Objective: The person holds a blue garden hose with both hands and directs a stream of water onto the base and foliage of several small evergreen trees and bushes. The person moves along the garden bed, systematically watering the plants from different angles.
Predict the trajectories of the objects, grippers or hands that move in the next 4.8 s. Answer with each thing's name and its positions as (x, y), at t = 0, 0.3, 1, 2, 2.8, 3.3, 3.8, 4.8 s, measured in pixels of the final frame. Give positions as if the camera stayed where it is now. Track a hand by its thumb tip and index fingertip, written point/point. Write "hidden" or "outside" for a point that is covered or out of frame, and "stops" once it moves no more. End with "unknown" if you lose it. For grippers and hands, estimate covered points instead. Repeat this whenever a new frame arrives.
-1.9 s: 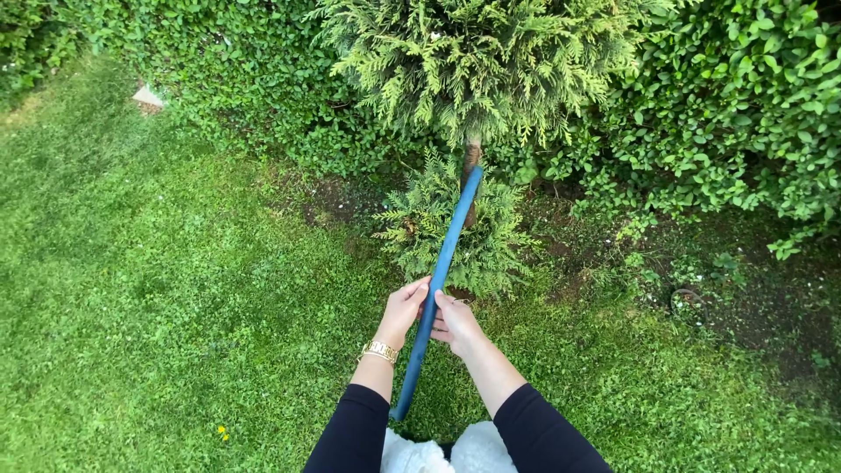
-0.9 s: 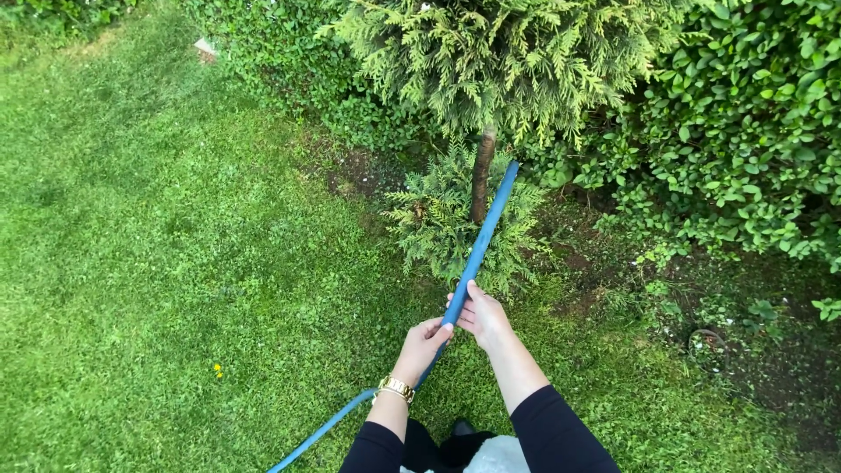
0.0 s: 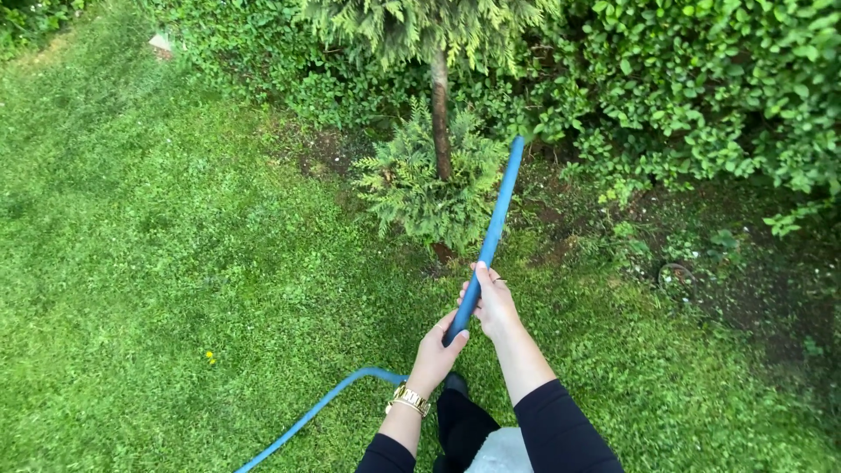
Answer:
blue garden hose: (460, 319) (464, 340) (522, 336) (710, 264) (698, 291) (685, 277) (657, 261) (635, 257)
left hand: (469, 333)/(460, 313) (457, 371)/(445, 348) (493, 369)/(489, 348) (705, 277)/(709, 266) (664, 320)/(670, 314) (681, 278)/(673, 275) (706, 221)/(680, 212) (662, 227)/(660, 218)
right hand: (479, 263)/(473, 266) (495, 260)/(484, 262) (584, 225)/(573, 227) (822, 124)/(794, 138) (765, 179)/(750, 189) (720, 197)/(707, 199) (667, 218)/(659, 211) (648, 233)/(648, 225)

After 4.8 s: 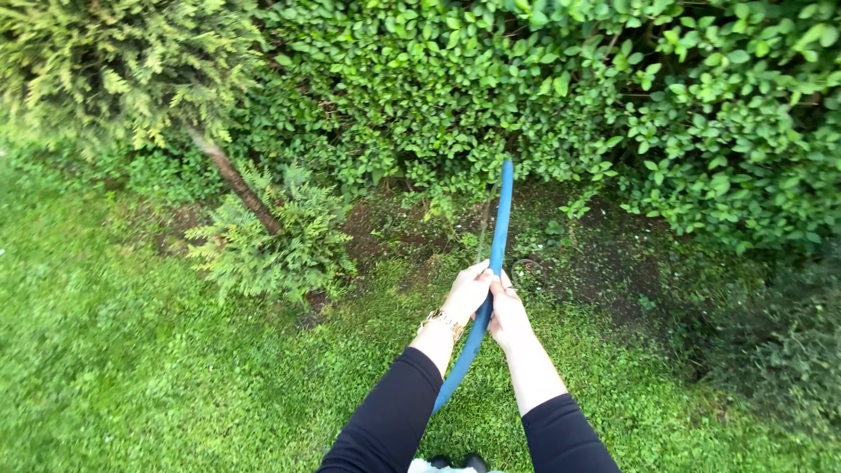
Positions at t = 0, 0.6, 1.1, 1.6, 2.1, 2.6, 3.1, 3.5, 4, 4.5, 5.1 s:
blue garden hose: (488, 300) (461, 296) (457, 297) (456, 296) (459, 301) (420, 313) (361, 326) (318, 339) (310, 337) (362, 317) (391, 312)
left hand: (496, 273)/(496, 261) (456, 272)/(470, 254) (457, 272)/(470, 255) (457, 268)/(464, 252) (457, 268)/(459, 253) (411, 279)/(409, 261) (349, 296)/(351, 283) (301, 311)/(301, 300) (290, 310)/(291, 298) (354, 286)/(357, 278) (388, 286)/(393, 273)
right hand: (495, 271)/(496, 261) (472, 266)/(476, 256) (469, 266)/(476, 256) (464, 261)/(469, 252) (461, 262)/(466, 252) (417, 275)/(421, 262) (352, 292)/(358, 277) (306, 306)/(313, 289) (299, 307)/(306, 290) (359, 292)/(369, 278) (399, 276)/(411, 267)

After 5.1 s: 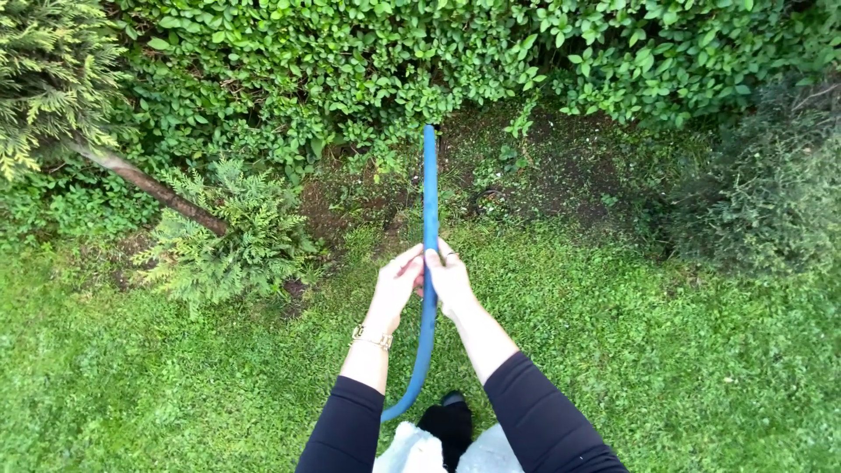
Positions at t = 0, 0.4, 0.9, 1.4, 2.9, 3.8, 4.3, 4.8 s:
blue garden hose: (430, 286) (480, 312) (518, 351) (572, 434) outside (775, 279) (729, 321) (681, 266)
left hand: (422, 261)/(422, 247) (473, 284)/(470, 270) (529, 361)/(516, 345) (601, 443)/(559, 420) outside (766, 296)/(770, 292) (700, 348)/(695, 346) (671, 336)/(657, 331)
right hand: (427, 248)/(434, 237) (483, 253)/(488, 243) (511, 268)/(510, 257) (555, 302)/(544, 286) (596, 307)/(578, 302) (832, 99)/(832, 112) (767, 169)/(762, 167) (715, 193)/(703, 186)

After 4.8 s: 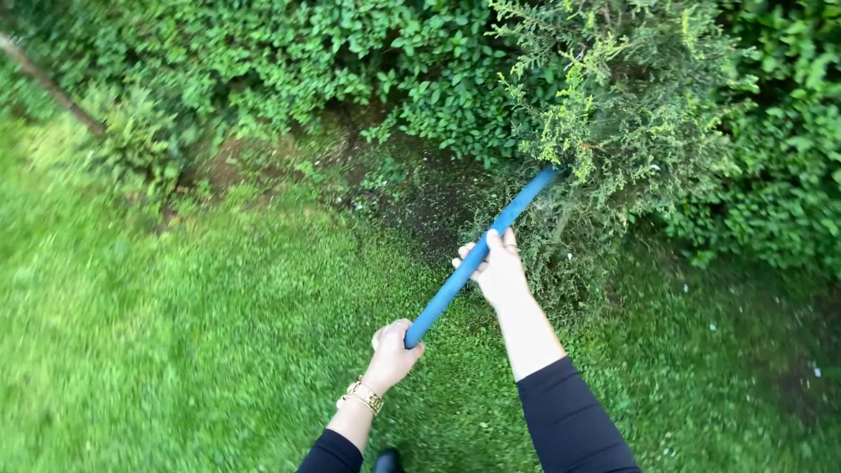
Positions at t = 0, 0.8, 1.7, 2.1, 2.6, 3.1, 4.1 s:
blue garden hose: (451, 286) (433, 293) (505, 319) (497, 311) (495, 313) (497, 311) (480, 294)
left hand: (422, 348)/(414, 339) (436, 261)/(436, 262) (520, 297)/(520, 299) (509, 293)/(507, 290) (509, 297)/(510, 296) (506, 297)/(512, 300) (488, 282)/(494, 286)
right hand: (490, 228)/(500, 223) (472, 255)/(487, 256) (500, 318)/(508, 309) (482, 331)/(511, 304) (477, 324)/(509, 304) (478, 330)/(512, 304) (460, 317)/(492, 294)

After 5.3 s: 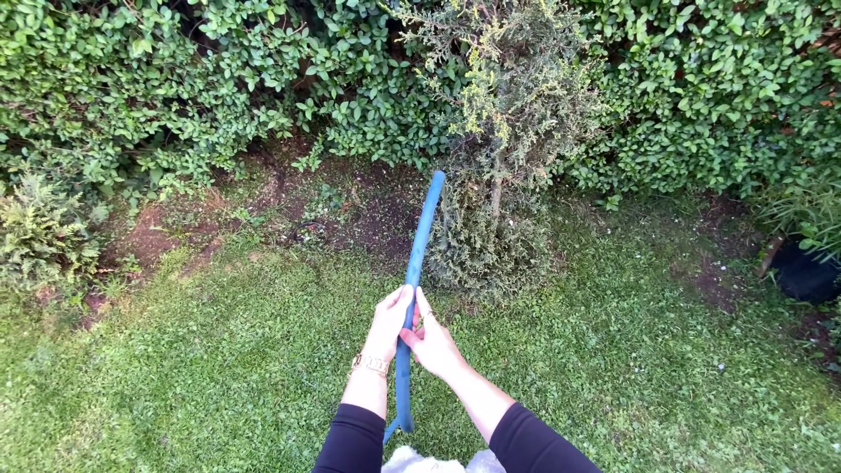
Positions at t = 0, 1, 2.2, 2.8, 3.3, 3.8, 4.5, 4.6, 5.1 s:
blue garden hose: (409, 305) (401, 302) (376, 297) (380, 292) (388, 285) (394, 284) (394, 281) (391, 279) (383, 286)
left hand: (409, 290)/(418, 291) (404, 292)/(396, 275) (389, 267)/(383, 252) (390, 275)/(385, 259) (397, 273)/(394, 258) (404, 269)/(403, 254) (402, 269)/(399, 255) (399, 270)/(396, 255) (390, 272)/(384, 258)
right hand: (399, 332)/(417, 304) (396, 329)/(413, 298) (414, 270)/(432, 246) (383, 266)/(404, 246) (393, 264)/(414, 246) (402, 261)/(422, 245) (395, 259)/(416, 243) (393, 260)/(413, 243) (384, 264)/(402, 242)

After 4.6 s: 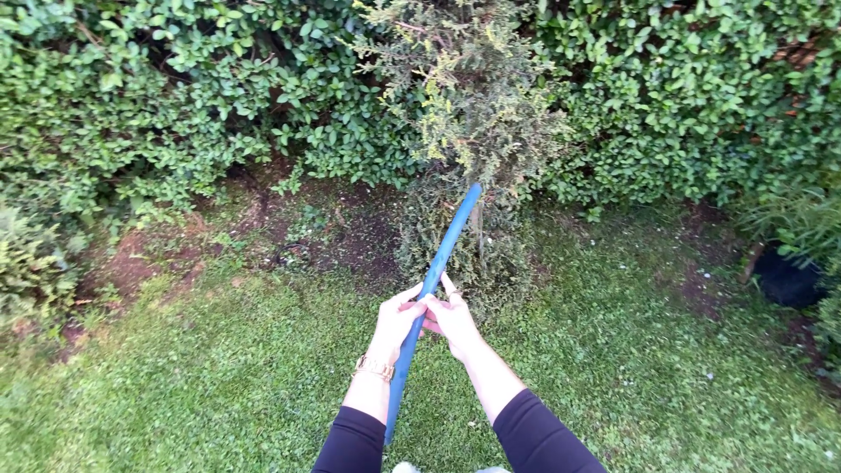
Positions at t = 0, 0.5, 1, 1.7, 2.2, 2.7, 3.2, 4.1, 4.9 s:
blue garden hose: (419, 313) (411, 320) (397, 328) (401, 333) (445, 334) (460, 351) (460, 357) (488, 358) (475, 352)
left hand: (427, 303)/(421, 287) (418, 305)/(410, 289) (403, 310)/(394, 296) (409, 313)/(398, 297) (448, 322)/(436, 306) (465, 339)/(453, 322) (461, 349)/(452, 332) (487, 347)/(481, 330) (476, 342)/(469, 326)
right hand: (422, 294)/(440, 274) (413, 298)/(428, 273) (399, 304)/(413, 278) (405, 309)/(412, 289) (448, 334)/(454, 306) (462, 355)/(468, 325) (459, 361)/(467, 339) (485, 358)/(498, 343) (472, 353)/(485, 335)

